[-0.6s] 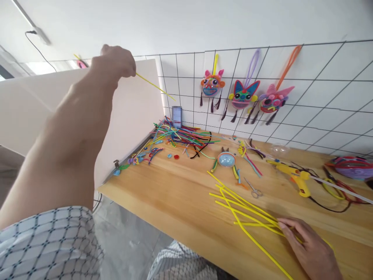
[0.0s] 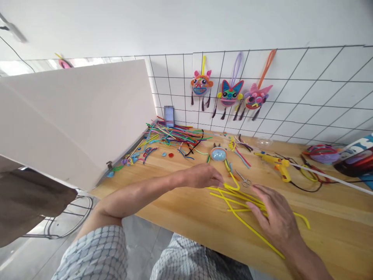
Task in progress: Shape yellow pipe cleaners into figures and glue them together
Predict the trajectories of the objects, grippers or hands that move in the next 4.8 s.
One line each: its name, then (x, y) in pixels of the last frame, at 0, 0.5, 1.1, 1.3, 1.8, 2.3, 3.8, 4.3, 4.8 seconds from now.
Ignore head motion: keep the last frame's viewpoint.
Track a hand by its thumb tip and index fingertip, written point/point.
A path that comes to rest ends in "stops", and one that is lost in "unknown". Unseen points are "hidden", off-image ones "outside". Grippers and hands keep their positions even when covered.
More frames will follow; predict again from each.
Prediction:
yellow pipe cleaner: (232, 187) (232, 190) (239, 189) (241, 195) (237, 190) (263, 191) (241, 187) (253, 186) (249, 159)
bunch of yellow pipe cleaners: (249, 204) (249, 204) (249, 204) (249, 204) (249, 204) (249, 197) (295, 197) (277, 191) (291, 194)
left hand: (220, 184)/(222, 188) (220, 191)/(223, 194) (189, 143)/(189, 145) (193, 145)/(195, 141) (197, 140)/(200, 135) (218, 186)/(217, 186) (219, 186)/(218, 186) (220, 184)/(219, 188) (225, 162)/(217, 166)
right hand: (252, 201)/(251, 186) (239, 186)/(230, 179) (254, 195)/(249, 188) (249, 208)/(252, 193) (249, 194)/(246, 194) (269, 195)/(263, 195) (243, 185)/(242, 186) (258, 189)/(260, 177) (228, 161)/(227, 165)

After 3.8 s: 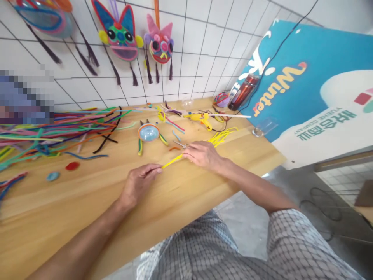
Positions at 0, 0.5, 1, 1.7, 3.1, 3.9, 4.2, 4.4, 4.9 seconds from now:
yellow pipe cleaner: (182, 156) (190, 151) (175, 127) (175, 122) (167, 143) (165, 145) (165, 144) (163, 140) (184, 112)
bunch of yellow pipe cleaners: (217, 140) (205, 144) (212, 141) stops
left hand: (161, 169)/(162, 169) (161, 167)/(162, 171) (149, 145)/(146, 153) (153, 148)/(148, 148) (140, 131)/(137, 138) (132, 125)/(134, 128) (131, 126)/(134, 130) (130, 125)/(131, 129) (149, 133)/(146, 139)
right hand: (182, 154)/(183, 154) (194, 151)/(192, 139) (156, 140)/(156, 145) (155, 137)/(155, 140) (147, 135)/(144, 137) (147, 135)/(140, 132) (147, 135)/(140, 131) (149, 134)/(143, 131) (156, 128)/(152, 133)

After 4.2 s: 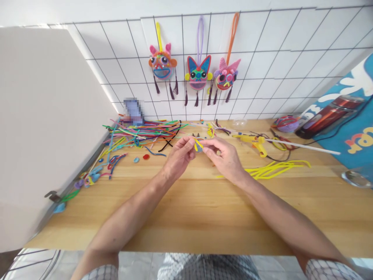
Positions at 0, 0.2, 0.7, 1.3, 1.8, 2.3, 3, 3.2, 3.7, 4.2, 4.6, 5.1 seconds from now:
yellow pipe cleaner: (217, 159) (216, 156) (240, 134) (229, 134) (215, 105) (215, 106) (206, 108) (205, 129) (174, 140) (175, 146) stops
yellow hot glue gun: (256, 142) (256, 142) (256, 142) (256, 142) (256, 142) (256, 142) (256, 142) (256, 142) (259, 141) (244, 142) (226, 160) (226, 162)
left hand: (196, 139)/(194, 142) (195, 138)/(192, 141) (205, 147)/(200, 151) (207, 149)/(201, 152) (199, 142)/(195, 145) (204, 147)/(200, 150) (208, 150)/(204, 151) (207, 160)/(201, 161) (195, 167)/(191, 168) (194, 167)/(189, 168) (196, 168)/(190, 169) (197, 170)/(191, 171)
right hand: (203, 148)/(198, 144) (204, 147)/(200, 144) (210, 143)/(205, 147) (209, 146)/(203, 146) (207, 148)/(208, 146) (205, 148)/(205, 150) (208, 145)/(208, 145) (233, 155)/(232, 154) (258, 147)/(262, 147) (230, 154)/(235, 153) (219, 165)/(223, 166) (220, 167)/(221, 163)

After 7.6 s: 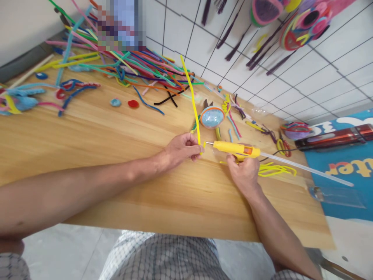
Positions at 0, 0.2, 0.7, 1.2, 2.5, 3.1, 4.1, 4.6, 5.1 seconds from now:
yellow pipe cleaner: (195, 106) (194, 107) hidden hidden (233, 127) (248, 144) (244, 146) (228, 128) (229, 129)
yellow hot glue gun: (238, 151) (242, 149) (284, 130) (265, 134) (271, 137) stops
left hand: (202, 149)/(197, 148) (203, 149)/(197, 148) (207, 154)/(198, 151) (208, 153)/(199, 151) (215, 165)/(208, 164) (204, 150)/(200, 152) (214, 155)/(207, 153) (211, 152)/(202, 152) (207, 156)/(203, 153)
right hand: (230, 153)/(231, 149) (229, 151)/(230, 149) (271, 134)/(274, 134) (266, 142)/(272, 141) (215, 148)/(214, 147) (215, 147)/(211, 144) (219, 147)/(214, 147) (210, 154)/(212, 153) (211, 153)/(213, 148)

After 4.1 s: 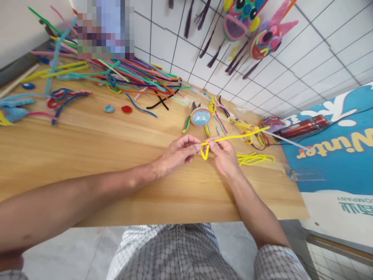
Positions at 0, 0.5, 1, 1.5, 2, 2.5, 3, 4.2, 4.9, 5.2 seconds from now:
yellow pipe cleaner: (228, 138) (215, 124) (216, 125) (224, 125) (224, 125) (219, 124) (221, 125) (218, 123) (214, 130) (217, 127)
left hand: (205, 148)/(199, 148) (203, 146)/(195, 148) (200, 150)/(196, 148) (202, 151)/(197, 150) (202, 150)/(198, 152) (204, 151)/(199, 152) (201, 153)/(199, 153) (197, 155)/(196, 157) (198, 154)/(195, 156) (199, 148)/(195, 155)
right hand: (209, 141)/(205, 142) (202, 148)/(204, 148) (203, 147)/(204, 143) (203, 148)/(204, 147) (201, 150)/(204, 148) (202, 150)/(204, 148) (202, 151)/(204, 150) (200, 155)/(202, 153) stops

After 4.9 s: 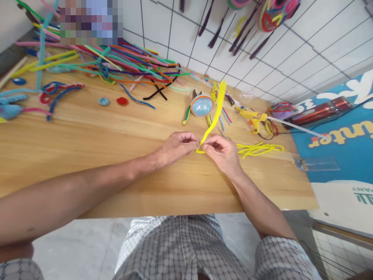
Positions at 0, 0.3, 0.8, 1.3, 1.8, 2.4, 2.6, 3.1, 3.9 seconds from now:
yellow pipe cleaner: (216, 119) (219, 115) (223, 180) (207, 168) (192, 171) stops
left hand: (198, 145)/(196, 148) (199, 140)/(196, 147) (203, 146)/(197, 152) (209, 141)/(198, 152) (208, 153)/(198, 156) (209, 155)/(200, 153) (209, 154)/(199, 154) (207, 155)/(202, 154) (205, 156)/(199, 159)

